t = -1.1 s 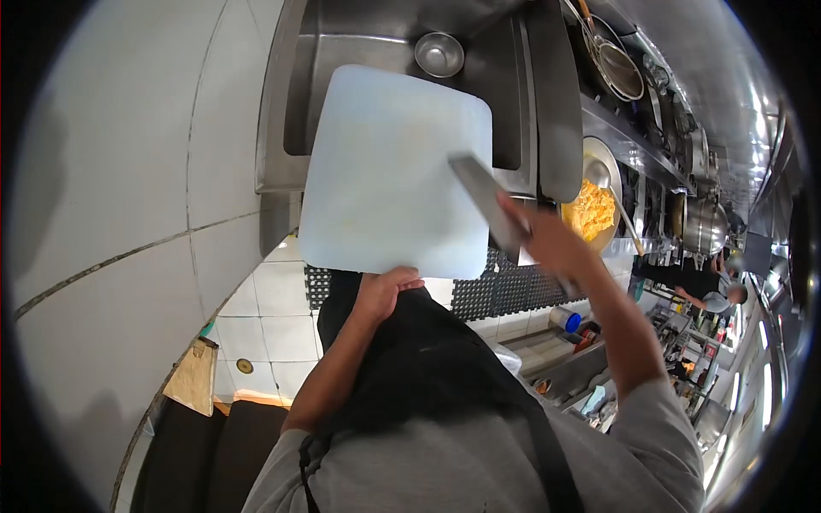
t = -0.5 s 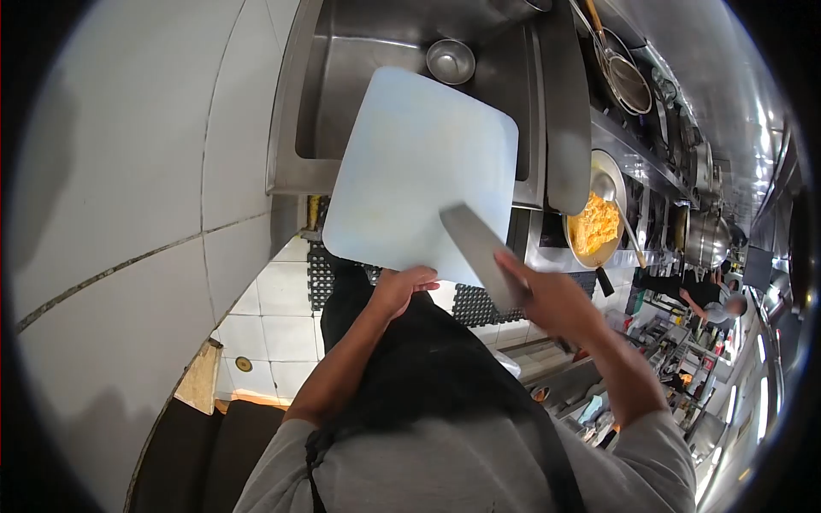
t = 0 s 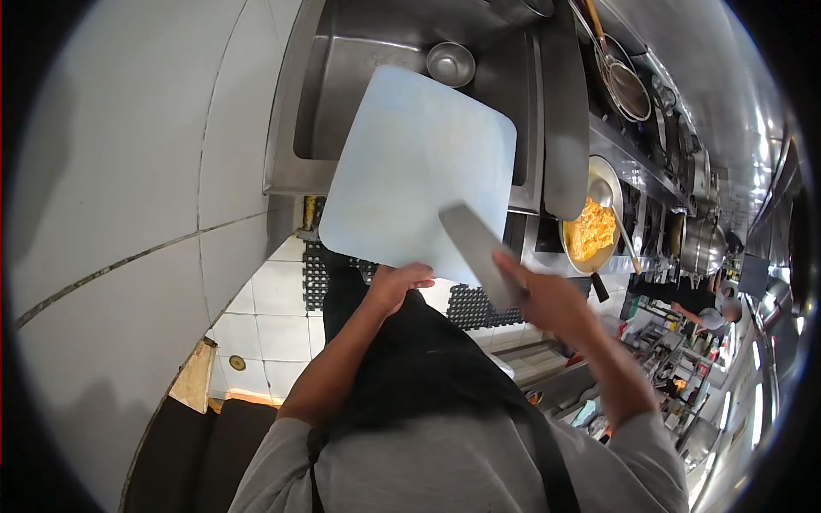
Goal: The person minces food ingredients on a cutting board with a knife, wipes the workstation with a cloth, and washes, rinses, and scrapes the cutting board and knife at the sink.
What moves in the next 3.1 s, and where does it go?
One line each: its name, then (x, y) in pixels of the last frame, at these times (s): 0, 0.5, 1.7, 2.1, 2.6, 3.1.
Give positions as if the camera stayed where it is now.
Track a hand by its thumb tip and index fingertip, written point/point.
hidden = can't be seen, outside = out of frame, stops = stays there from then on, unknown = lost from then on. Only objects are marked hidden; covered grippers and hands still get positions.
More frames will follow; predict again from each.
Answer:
pale blue cutting board: (419, 176) (417, 178) (416, 179) (417, 176) (415, 181) (419, 194)
steel cleaver knife: (491, 264) (464, 152) (417, 120) (401, 160) (427, 192) (469, 165)
left hand: (424, 268)/(424, 259) (423, 266)/(423, 257) (422, 267)/(426, 259) (422, 267)/(427, 257) (296, 221)/(335, 216) (321, 289)/(382, 284)
right hand: (523, 298)/(501, 255) (486, 186)/(472, 143) (437, 148)/(421, 108) (428, 185)/(411, 143) (441, 234)/(443, 184) (477, 206)/(485, 158)

